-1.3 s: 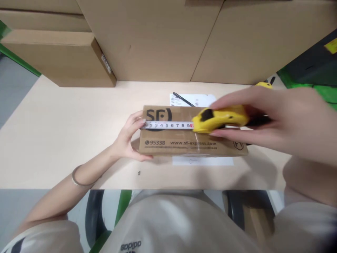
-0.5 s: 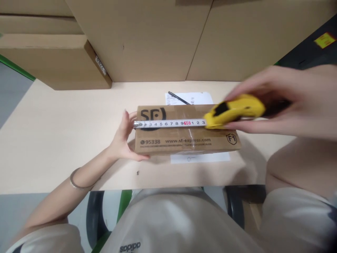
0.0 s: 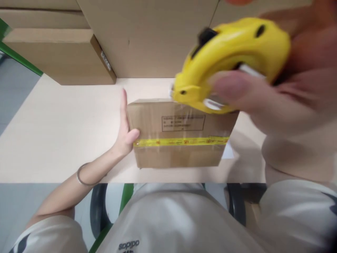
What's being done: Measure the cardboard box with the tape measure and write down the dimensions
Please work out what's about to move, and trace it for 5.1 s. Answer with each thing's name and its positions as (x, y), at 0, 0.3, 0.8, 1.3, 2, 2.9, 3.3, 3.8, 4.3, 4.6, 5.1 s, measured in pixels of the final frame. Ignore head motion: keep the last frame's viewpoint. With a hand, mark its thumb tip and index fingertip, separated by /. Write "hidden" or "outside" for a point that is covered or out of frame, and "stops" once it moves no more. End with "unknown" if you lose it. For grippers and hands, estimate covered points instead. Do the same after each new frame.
small SF Express cardboard box with yellow tape: (186, 130) (183, 132) (178, 137) stops
yellow tape measure with metal clip: (205, 135) (190, 147) (189, 142) stops
black pen: (184, 94) (184, 94) (184, 94) (187, 72) (195, 83) (193, 82) stops

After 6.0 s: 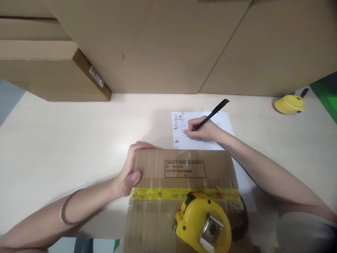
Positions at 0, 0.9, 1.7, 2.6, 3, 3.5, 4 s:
black pen: (211, 115) (211, 114) (210, 113) (201, 111) (187, 121) (190, 126) (190, 126)
right hand: (184, 134)/(195, 134) (185, 134)/(196, 133) (189, 133)/(197, 132) (189, 134)/(195, 133) (192, 131)/(208, 133) (214, 247)/(192, 163) (196, 247)/(192, 196)

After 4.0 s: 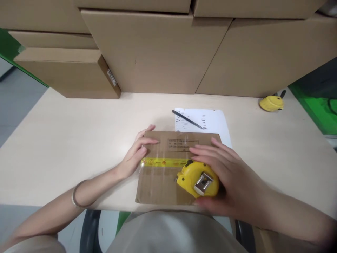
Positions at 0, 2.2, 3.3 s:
small SF Express cardboard box with yellow tape: (179, 166) (184, 172) (185, 163)
yellow tape measure with metal clip: (199, 180) (153, 166) (217, 198)
left hand: (142, 149)/(156, 143) (131, 140)/(157, 138) (183, 199)/(191, 195)
right hand: (191, 200)/(188, 160) (162, 157)/(144, 165) (214, 204)/(215, 212)

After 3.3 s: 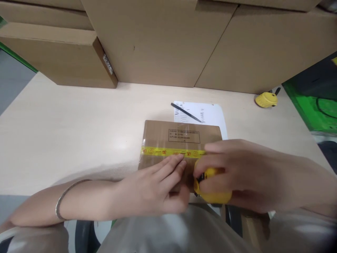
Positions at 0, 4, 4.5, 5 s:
small SF Express cardboard box with yellow tape: (182, 153) (196, 156) (188, 167) (181, 157)
yellow tape measure with metal clip: (212, 184) hidden hidden (195, 162)
left hand: (179, 187)/(186, 182) (148, 187)/(146, 136) (143, 147)/(147, 120) (148, 126)/(152, 128)

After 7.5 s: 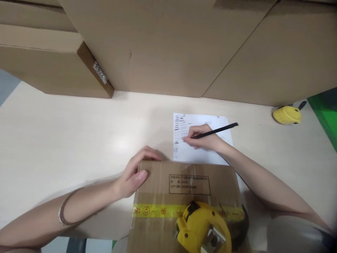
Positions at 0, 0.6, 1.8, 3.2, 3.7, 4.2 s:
small SF Express cardboard box with yellow tape: (187, 209) (186, 208) (190, 215) (190, 236) (189, 220) (191, 218)
yellow tape measure with metal clip: (204, 229) (204, 229) (204, 229) (158, 222) (253, 205) (280, 228)
black pen: (213, 131) (217, 131) (218, 127) (196, 138) stops
left hand: (145, 176)/(162, 163) (145, 176)/(162, 163) (145, 174)/(161, 164) (117, 179)/(153, 172) (141, 192)/(156, 175) (143, 192)/(156, 174)
right hand: (180, 143)/(192, 142) (181, 143)/(194, 142) (189, 140)/(196, 139) (149, 237)/(132, 208) (244, 212)/(236, 193) (257, 226)/(249, 202)

